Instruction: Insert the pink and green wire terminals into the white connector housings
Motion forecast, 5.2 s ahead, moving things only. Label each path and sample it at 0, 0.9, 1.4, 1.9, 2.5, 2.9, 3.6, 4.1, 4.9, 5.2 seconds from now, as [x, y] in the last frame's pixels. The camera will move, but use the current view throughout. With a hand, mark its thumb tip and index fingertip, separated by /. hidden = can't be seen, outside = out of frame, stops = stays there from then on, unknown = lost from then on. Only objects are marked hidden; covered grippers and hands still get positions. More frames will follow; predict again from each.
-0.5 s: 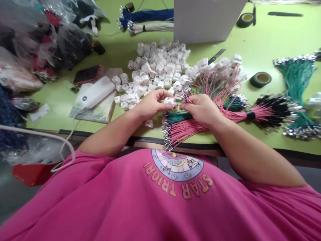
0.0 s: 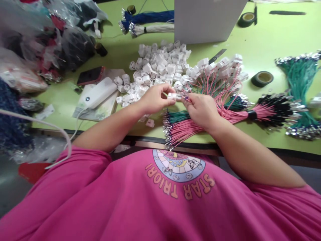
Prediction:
white connector housing: hidden hidden [167, 97] [171, 100] [172, 102] [170, 101] [174, 105] [176, 101] [201, 69] hidden
pink and green wire pair: hidden [181, 105] [189, 97] [189, 95] [187, 99] [189, 97] [184, 107] [186, 102] [200, 88] hidden
left hand: [174, 105]/[174, 97] [158, 91]/[159, 87] [171, 99]/[169, 93] [177, 105]/[175, 97] [178, 107]/[176, 99] [175, 103]/[173, 97] [180, 112]/[176, 102] [181, 107]/[178, 99] [195, 77]/[199, 69] [165, 94]/[159, 86]
right hand: [184, 101]/[186, 107] [178, 112]/[180, 115] [183, 105]/[181, 105] [183, 101]/[189, 106] [181, 104]/[187, 106] [187, 102]/[188, 107] [182, 110]/[188, 114] [183, 105]/[186, 111] [178, 120]/[180, 123] [178, 114]/[179, 115]

